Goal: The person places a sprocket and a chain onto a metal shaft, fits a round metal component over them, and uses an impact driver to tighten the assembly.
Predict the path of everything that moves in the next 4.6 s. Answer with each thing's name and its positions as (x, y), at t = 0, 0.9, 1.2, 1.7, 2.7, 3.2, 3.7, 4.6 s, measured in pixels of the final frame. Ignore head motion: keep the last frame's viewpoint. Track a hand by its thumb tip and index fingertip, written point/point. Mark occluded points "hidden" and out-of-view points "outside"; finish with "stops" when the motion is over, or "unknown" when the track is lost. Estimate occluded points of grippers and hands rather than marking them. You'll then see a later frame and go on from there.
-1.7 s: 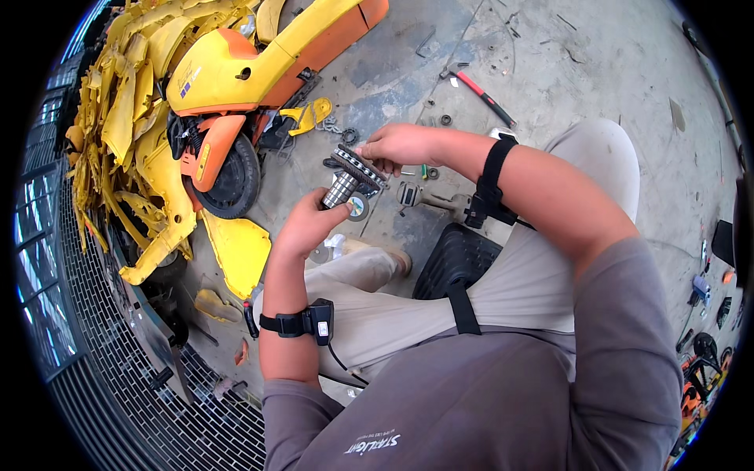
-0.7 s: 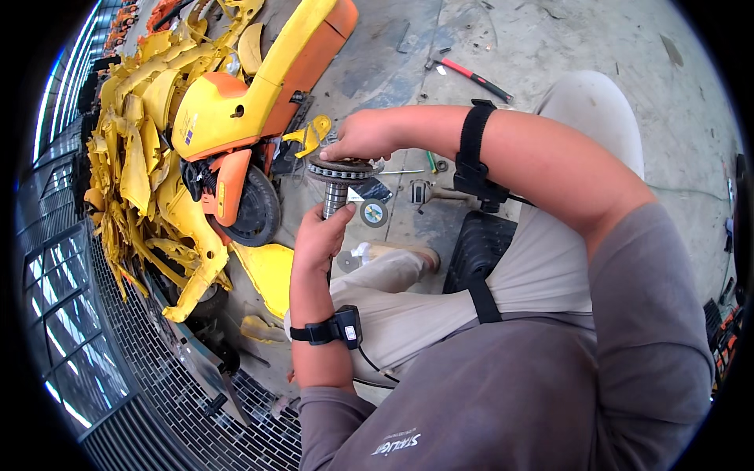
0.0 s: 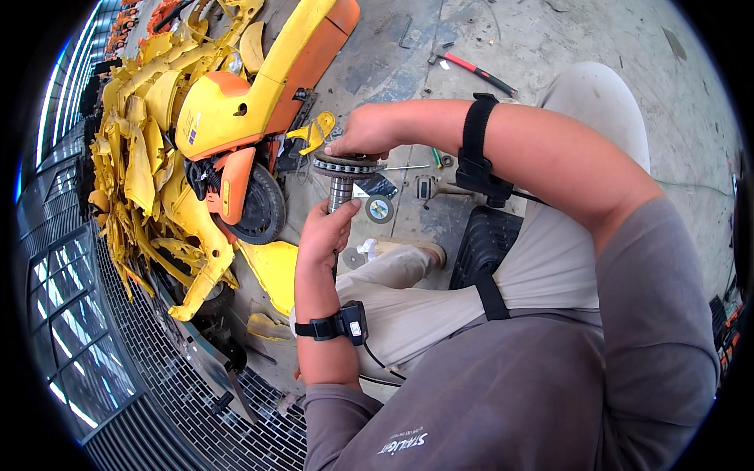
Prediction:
metal shaft with round toothed discs: (343, 178) (343, 176) (331, 179) (310, 186) (322, 216) (316, 218) (306, 214) (338, 227)
silver roller chain loop: (344, 168) (344, 169) (330, 172) (315, 190) (314, 243) (314, 221) (304, 195) (342, 216)
cordless impact driver: (437, 188) (437, 188) (437, 188) (437, 188) (437, 188) (433, 188) (449, 176) (339, 186)
left hand: (357, 201)/(347, 209) (355, 202)/(346, 209) (350, 200)/(343, 206) (330, 208)/(328, 201) (333, 238)/(319, 220) (322, 240)/(314, 236) (316, 242)/(311, 237) (342, 253)/(333, 239)
right hand: (319, 152)/(366, 160) (321, 154)/(364, 156) (312, 154)/(350, 148) (263, 118)/(320, 127) (462, 171)/(457, 169) (460, 200)/(457, 181) (472, 169)/(474, 167) (445, 154)/(423, 142)

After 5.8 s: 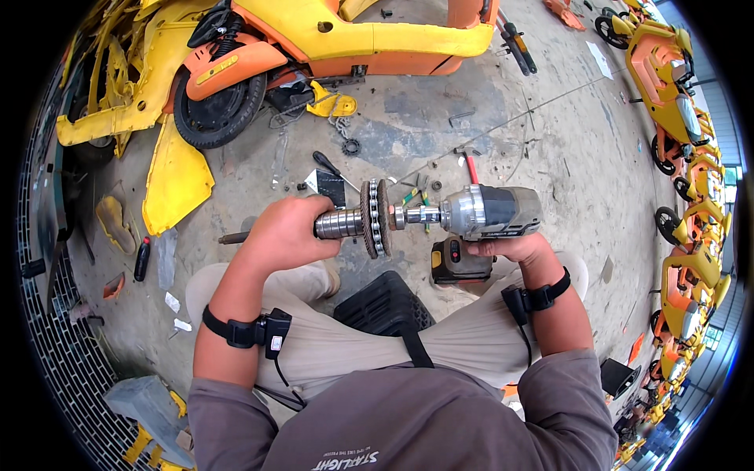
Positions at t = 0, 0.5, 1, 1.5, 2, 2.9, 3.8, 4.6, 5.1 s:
metal shaft with round toothed discs: (353, 221) (354, 219) (353, 221) (351, 221) (352, 222) (356, 227) (360, 210) (353, 200) (371, 204)
silver roller chain loop: (373, 219) (374, 217) (372, 218) (371, 218) (371, 219) (321, 246) (333, 213) (324, 206) (343, 210)
cordless impact driver: (481, 227) (480, 225) (478, 227) (478, 227) (478, 228) (476, 228) (478, 219) (499, 201) (433, 185)
left hand: (333, 241)/(327, 225) (333, 239)/(327, 223) (331, 240)/(327, 222) (328, 238)/(323, 224) (331, 242)/(327, 224) (340, 251)/(333, 237) (337, 232)/(329, 216) (335, 221)/(326, 204) (343, 214)/(339, 187)
right hand: (470, 253)/(464, 219) (468, 253)/(460, 216) (468, 254)/(456, 227) (467, 256)/(456, 232) (468, 257)/(456, 233) (467, 255)/(454, 227) (472, 244)/(455, 220) (488, 220)/(475, 190) (433, 203)/(435, 193)

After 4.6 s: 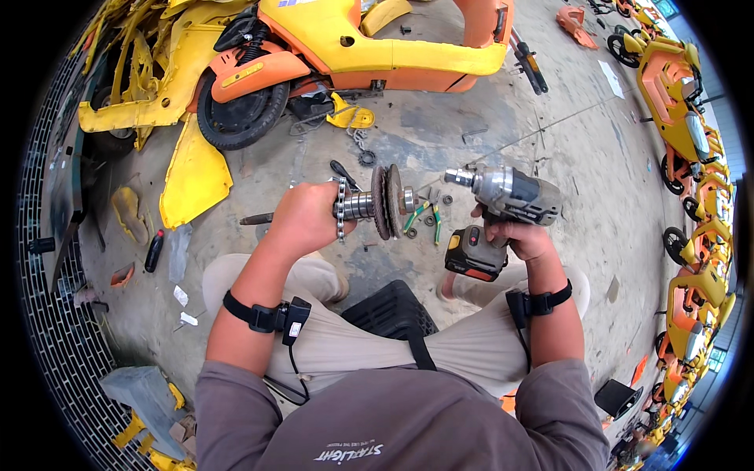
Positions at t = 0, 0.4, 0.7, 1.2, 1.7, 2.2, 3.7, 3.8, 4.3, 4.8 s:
metal shaft with round toothed discs: (368, 205) (384, 209) (386, 208) (380, 172) (383, 168) (382, 190) (404, 170) (403, 171) (384, 172) (376, 169)
silver roller chain loop: (341, 208) (358, 213) (359, 209) (371, 201) (383, 177) (428, 186) hidden hidden hidden (431, 182)
cordless impact driver: (504, 212) (444, 199) (423, 210) (417, 220) (406, 239) stops
left hand: (350, 224)/(342, 207) (357, 217)/(355, 191) (356, 214)/(364, 168) (368, 193)/(350, 154) (367, 190)/(351, 152) (373, 212)/(361, 180) (409, 199)/(400, 174) (407, 201)/(400, 175) (383, 192)/(366, 167) (384, 194)/(370, 163)
right hand: (494, 230)/(482, 201) (443, 216)/(445, 206) (419, 230)/(430, 214) (366, 227)/(370, 199) (398, 193)/(391, 184) (445, 163)/(438, 143) (445, 176)/(429, 137) (447, 181)/(429, 140) (424, 189)/(421, 136) (429, 140)/(430, 118)

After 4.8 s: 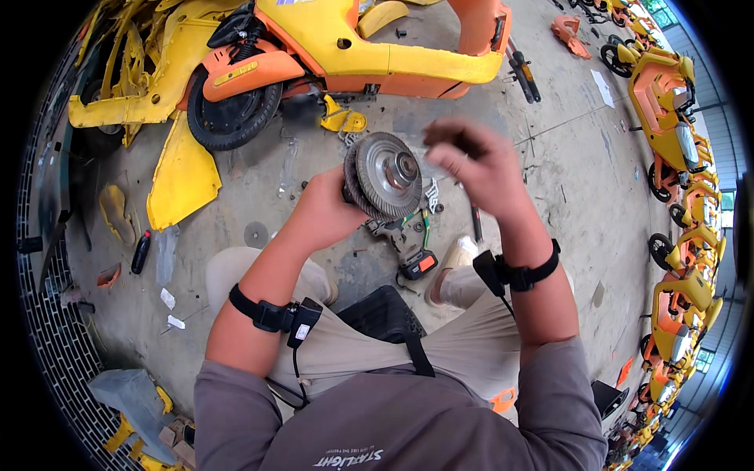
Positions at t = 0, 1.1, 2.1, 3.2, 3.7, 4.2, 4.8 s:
metal shaft with round toothed discs: (377, 180) (339, 162) (394, 216) (399, 226) (396, 228) (378, 221) (333, 191)
cordless impact driver: (403, 245) (432, 182) (501, 313) (504, 306) (520, 320) (548, 309) (387, 235)
left hand: (385, 206)/(371, 173) (355, 173)/(334, 157) (375, 214)/(371, 207) (382, 227)/(375, 217) (392, 231)/(380, 218) (383, 228)/(366, 209) (356, 204)/(335, 181)
right hand: (433, 155)/(434, 132) (421, 181)/(423, 187) (508, 284)/(491, 259) (504, 299)/(482, 260) (508, 309)/(494, 263) (534, 280)/(523, 236) (375, 241)/(391, 221)

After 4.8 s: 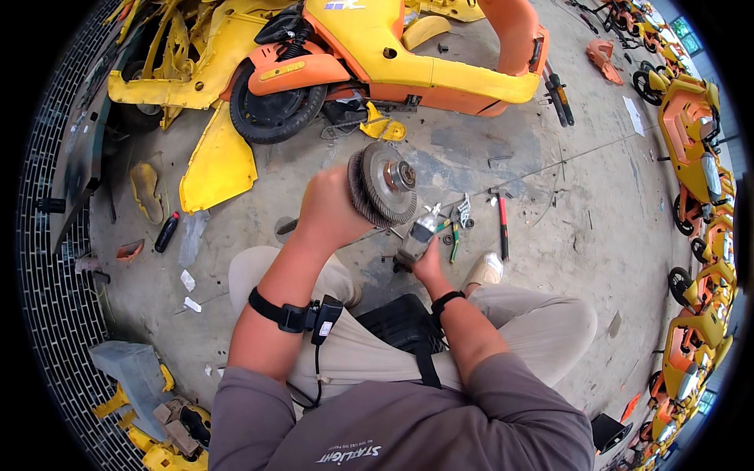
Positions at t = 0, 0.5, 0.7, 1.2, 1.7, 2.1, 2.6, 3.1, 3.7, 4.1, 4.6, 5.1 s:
metal shaft with round toothed discs: (375, 187) (396, 186) (405, 204) (432, 237) (436, 234) (446, 232) (455, 227) (456, 230) (450, 223) (456, 195) (432, 132) (411, 174)
cordless impact driver: (417, 241) (424, 265) stops
left hand: (396, 202)/(377, 179) (402, 199)/(386, 185) (406, 212)/(394, 201) (426, 247)/(418, 233) (433, 246)/(422, 232) (453, 247)/(443, 224) (472, 248)/(462, 218) (479, 251)/(471, 219) (481, 248)/(476, 212) (481, 228)/(479, 175) (457, 158)/(449, 130) (432, 181)/(432, 161)
right hand: (404, 247)/(422, 229) (438, 273)/(439, 256) (475, 225)/(478, 208) (456, 262)/(457, 226) (461, 258)/(459, 223) (471, 253)/(469, 221) (479, 248)/(476, 219) (478, 253)/(474, 227) (475, 245)/(466, 220) (498, 206)/(501, 141) (446, 201)/(444, 174) (405, 194)/(403, 190)

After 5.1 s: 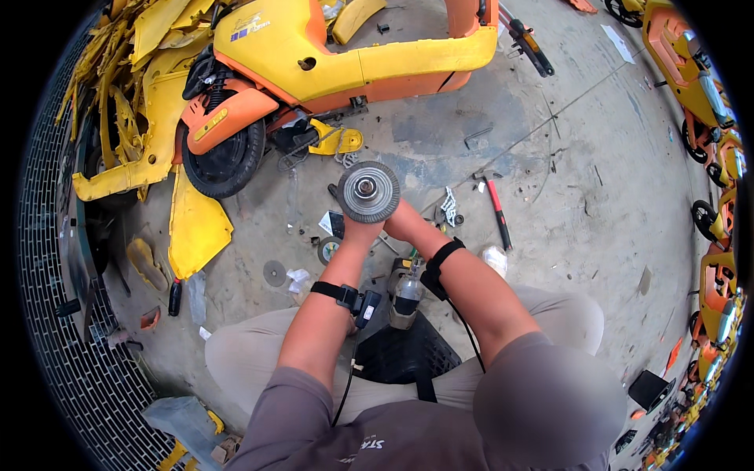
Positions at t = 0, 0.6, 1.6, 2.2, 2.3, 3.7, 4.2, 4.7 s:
metal shaft with round toothed discs: (368, 194) (381, 218) (386, 219) (392, 210) (391, 210) (404, 208) stops
cordless impact driver: (405, 294) (405, 294) (405, 294) (405, 294) (405, 294) (436, 242) (431, 232) (418, 227)
left hand: (390, 199)/(381, 177) (394, 226)/(386, 203) (398, 222)/(387, 199) (398, 220)/(387, 199) (398, 220)/(386, 200) (410, 220)/(399, 198) (410, 214)/(398, 195) (408, 214)/(398, 193)
right hand: (370, 215)/(368, 210) (386, 225)/(381, 220) (379, 227)/(375, 218) (430, 266)/(426, 254) (430, 270)/(426, 258) (443, 244)/(443, 234) (441, 238)/(441, 234) (435, 231)/(433, 227)

